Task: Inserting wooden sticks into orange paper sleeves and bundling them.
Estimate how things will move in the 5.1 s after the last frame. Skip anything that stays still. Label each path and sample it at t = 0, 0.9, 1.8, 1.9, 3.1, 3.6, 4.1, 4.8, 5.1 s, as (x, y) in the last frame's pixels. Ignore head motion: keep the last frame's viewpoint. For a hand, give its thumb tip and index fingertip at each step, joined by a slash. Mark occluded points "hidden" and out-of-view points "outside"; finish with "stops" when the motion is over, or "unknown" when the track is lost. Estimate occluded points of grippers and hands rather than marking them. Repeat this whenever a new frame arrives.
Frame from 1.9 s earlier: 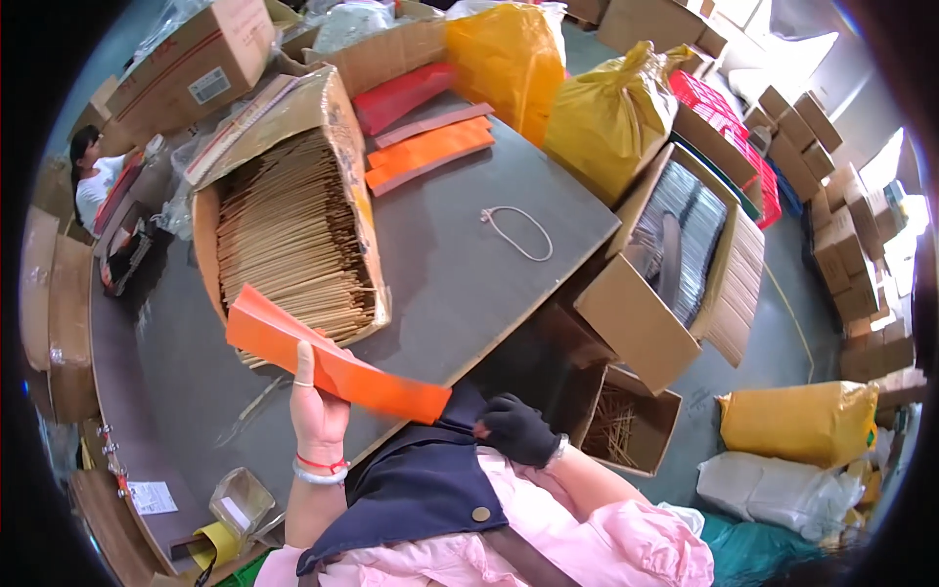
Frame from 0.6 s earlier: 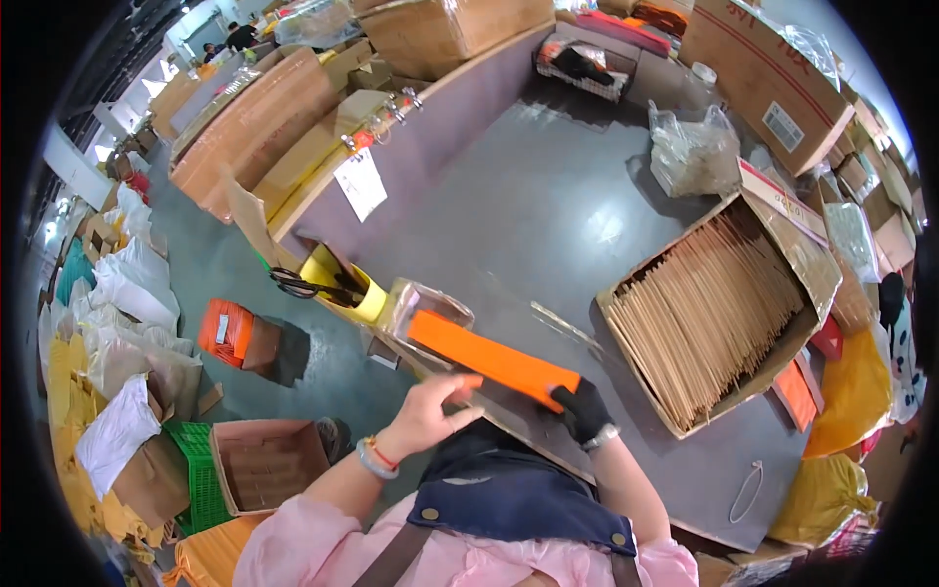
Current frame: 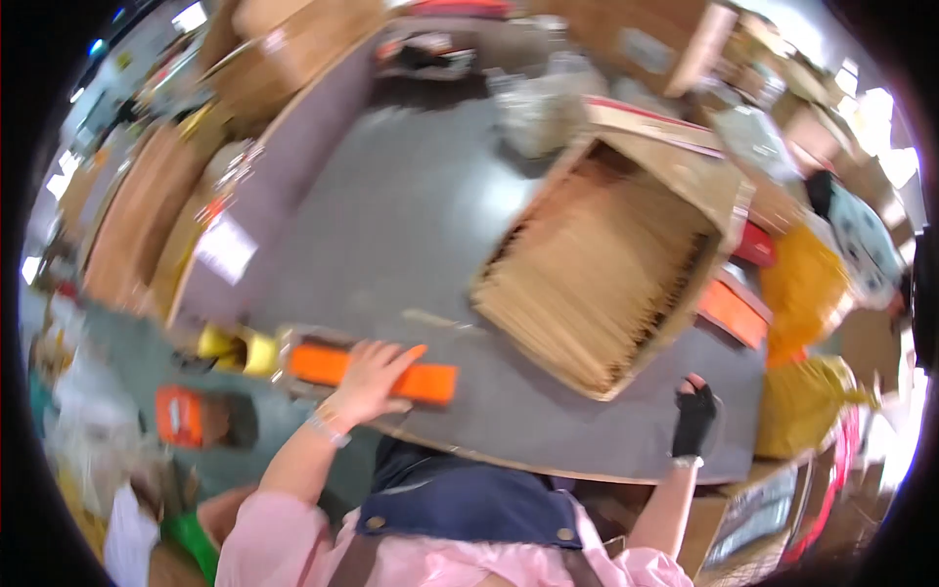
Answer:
stack of orange paper sleeves: (373, 374) (350, 373) (350, 373) (350, 373) (350, 373) (350, 373) hidden hidden hidden
stack of orange paper sleeves: (728, 317) (700, 321) (660, 427) (639, 429) (517, 482) (411, 400) (347, 383) stops
left hand: (409, 403)/(421, 350) (450, 398)/(449, 362) (613, 468)/(638, 420) (593, 470)/(623, 431) (459, 475)/(524, 439) (361, 420)/(389, 372) (322, 397)/(337, 366) (474, 288)/(461, 258) (489, 265)/(483, 255)
right hand: (683, 386)/(685, 378) (685, 335)/(693, 307) (614, 426)/(619, 413) (615, 437)/(631, 414) (619, 513)/(616, 516) (569, 454)/(573, 437) (437, 395)/(450, 373) (648, 341)/(655, 345) (646, 354)/(650, 358)

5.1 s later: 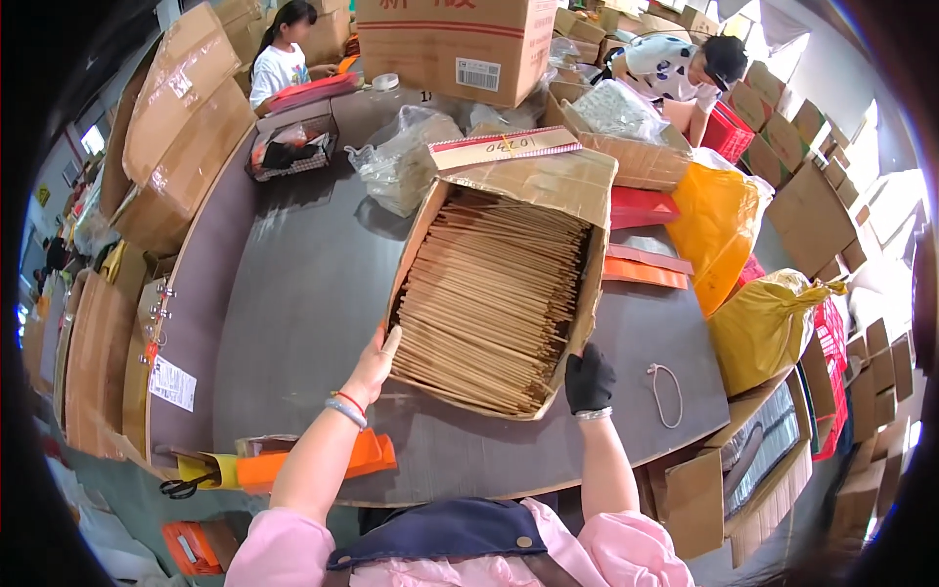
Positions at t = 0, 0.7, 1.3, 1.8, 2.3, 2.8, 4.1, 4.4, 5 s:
cardboard box of wooden sticks: (496, 286) (515, 299) stops
orange paper sleeve: hidden hidden hidden hidden (312, 466) (310, 463) (310, 462) (307, 461) (302, 415)
pair of wooden sticks: hidden hidden hidden hidden (454, 429) (454, 442) (447, 449) (443, 453) hidden
left hand: (398, 326)/(395, 317) (389, 391)/(377, 356) (372, 453)/(356, 414) (367, 457)/(356, 424) (376, 463)/(361, 440) (376, 455)/(362, 445) (373, 462)/(363, 454) (373, 462)/(363, 454) (354, 441)/(346, 418)
right hand: (576, 354)/(582, 356) (577, 380)/(585, 367) (511, 364)/(511, 348) (526, 357)/(527, 349) (478, 431)/(463, 414) (479, 446)/(471, 434) (479, 451)/(471, 439) (469, 457)/(460, 444) (498, 377)/(503, 350)

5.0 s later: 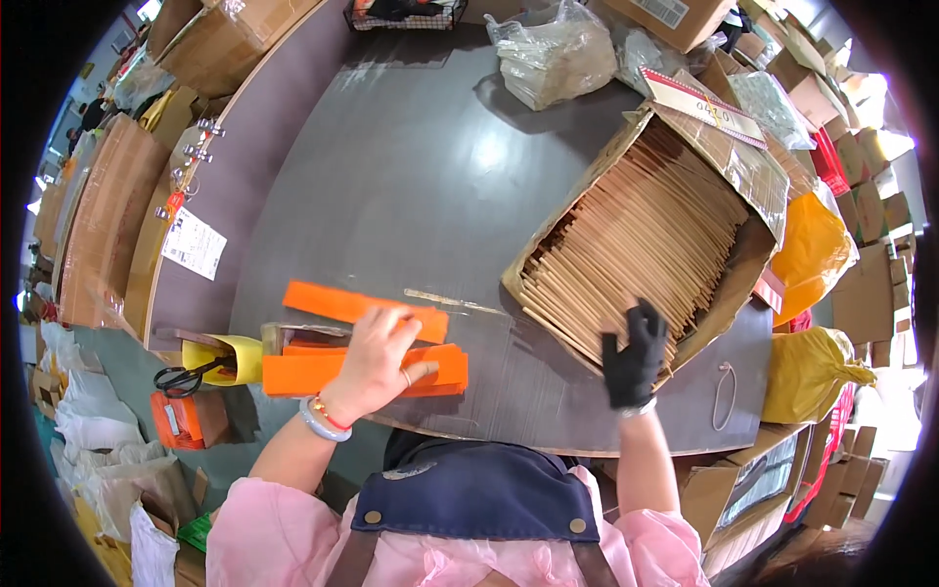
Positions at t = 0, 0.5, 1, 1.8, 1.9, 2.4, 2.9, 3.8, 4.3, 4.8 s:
orange paper sleeve: (365, 310) (345, 288) stops
orange paper sleeve: hidden (365, 369) (363, 369) (364, 367) (363, 369) (394, 339) (369, 310) stops
orange paper sleeve: hidden hidden hidden hidden hidden hidden (369, 367) (364, 366) (397, 368) (396, 316)
pair of wooden sticks: hidden hidden hidden hidden hidden hidden hidden (563, 354) (514, 376) hidden
left hand: (425, 355)/(423, 325) (436, 374)/(425, 359) (435, 377)/(427, 366) (430, 377)/(426, 369) (431, 380)/(426, 370) (459, 388)/(467, 372) (438, 366)/(427, 349) (434, 369)/(424, 361) (448, 379)/(448, 371) (436, 374)/(426, 344)
right hand: (609, 324)/(627, 298) (631, 312)/(638, 299) (561, 389)/(552, 372) (560, 396)/(554, 383) (553, 396)/(549, 382) (507, 386)/(515, 329) (600, 333)/(607, 322) (575, 362)/(573, 355) (542, 377)/(543, 343) (583, 351)/(589, 331)

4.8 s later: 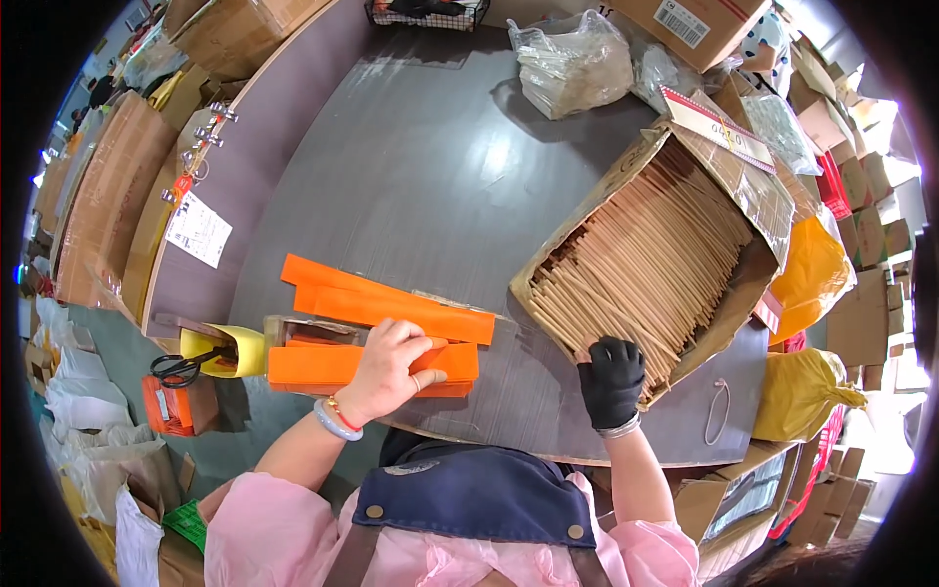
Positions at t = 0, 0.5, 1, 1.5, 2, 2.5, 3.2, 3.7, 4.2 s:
orange paper sleeve: hidden (375, 365) (373, 364) (389, 370) (371, 293) (339, 270) stops
orange paper sleeve: hidden hidden hidden hidden hidden (372, 365) (373, 363) (414, 377) (365, 273)
pair of wooden sticks: hidden hidden (593, 338) (534, 382) hidden hidden hidden hidden hidden
pair of wooden sticks: hidden hidden hidden hidden hidden hidden (547, 389) (525, 395) hidden
left hand: (441, 376)/(433, 346) (447, 359)/(432, 344) (443, 368)/(431, 356) (452, 379)/(449, 366) (432, 346)/(432, 328) (445, 371)/(427, 346) (441, 378)/(435, 366) (460, 394)/(461, 386) (442, 372)/(429, 343)
right hand: (583, 361)/(591, 342) (581, 354)/(588, 346) (595, 355)/(600, 348) (539, 398)/(532, 377) (581, 353)/(601, 325) (607, 345)/(613, 339) (564, 398)/(557, 379) (539, 393)/(534, 377) (605, 348)/(612, 333)

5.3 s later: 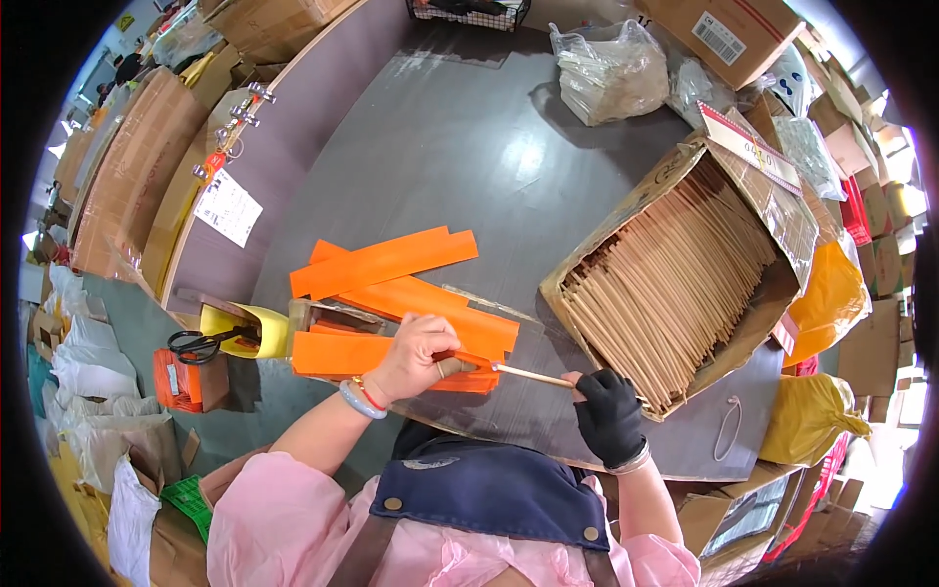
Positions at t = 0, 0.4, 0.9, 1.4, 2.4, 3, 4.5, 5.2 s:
orange paper sleeve: (396, 355) (427, 367) (403, 298) stops
orange paper sleeve: hidden hidden hidden (398, 359) (432, 362) (364, 226) stops
orange paper sleeve: hidden hidden hidden hidden hidden (400, 353) (381, 274) (371, 288)
left hand: (463, 368)/(455, 357) (480, 376)/(482, 370) (465, 358)/(459, 326) (470, 366)/(460, 340) (488, 392)/(493, 380) (469, 358)/(457, 341) (460, 333)/(456, 308) (467, 364)/(452, 347)
right hand: (578, 397)/(569, 378) (554, 401)/(545, 379) (618, 353)/(633, 331) (624, 350)/(631, 343) (534, 391)/(544, 336) (622, 357)/(630, 349) (599, 358)/(621, 330) (627, 360)/(631, 354)

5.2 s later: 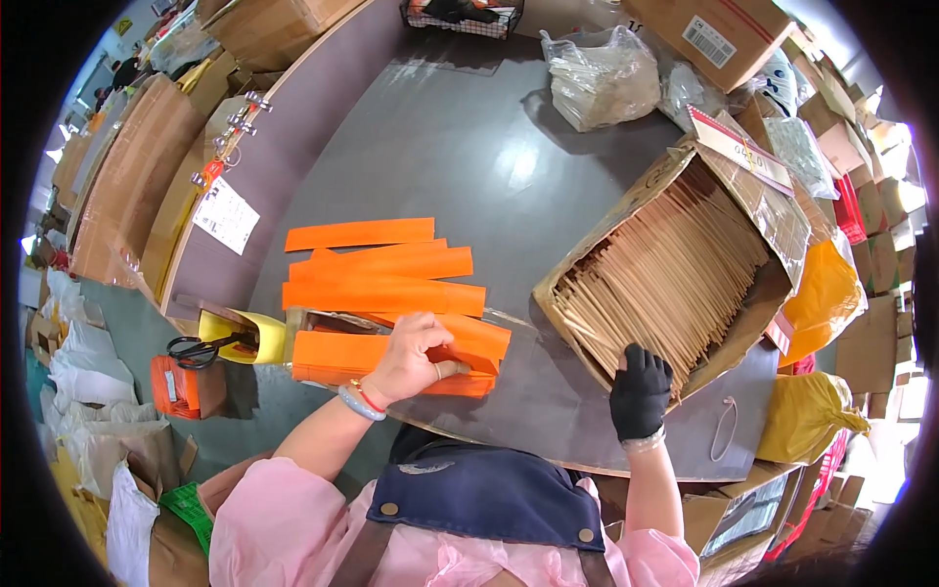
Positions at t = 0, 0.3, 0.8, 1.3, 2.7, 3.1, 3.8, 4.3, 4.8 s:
orange paper sleeve: (395, 355) (397, 354) (431, 357) (367, 211) stops
orange paper sleeve: hidden hidden hidden hidden hidden (406, 358) (404, 360) (406, 362) (390, 293)
pair of wooden sticks: (609, 346) (566, 387) (542, 387) hidden hidden hidden hidden hidden hidden
pair of wooden sticks: hidden hidden hidden hidden hidden hidden (600, 358) (552, 392) hidden
left hand: (461, 369)/(446, 352) (454, 369)/(447, 358) (466, 383)/(471, 377) (442, 338)/(424, 290) (431, 392)/(434, 347) (470, 377)/(468, 355) (471, 383)/(466, 367) (468, 383)/(463, 371) (466, 349)/(462, 322)
right hand: (619, 363)/(623, 356) (581, 398)/(573, 377) (554, 381)/(568, 332) (589, 367)/(593, 352) (524, 394)/(548, 339) (642, 353)/(650, 339) (628, 384)/(621, 367) (589, 412)/(569, 390) (577, 380)/(599, 357)

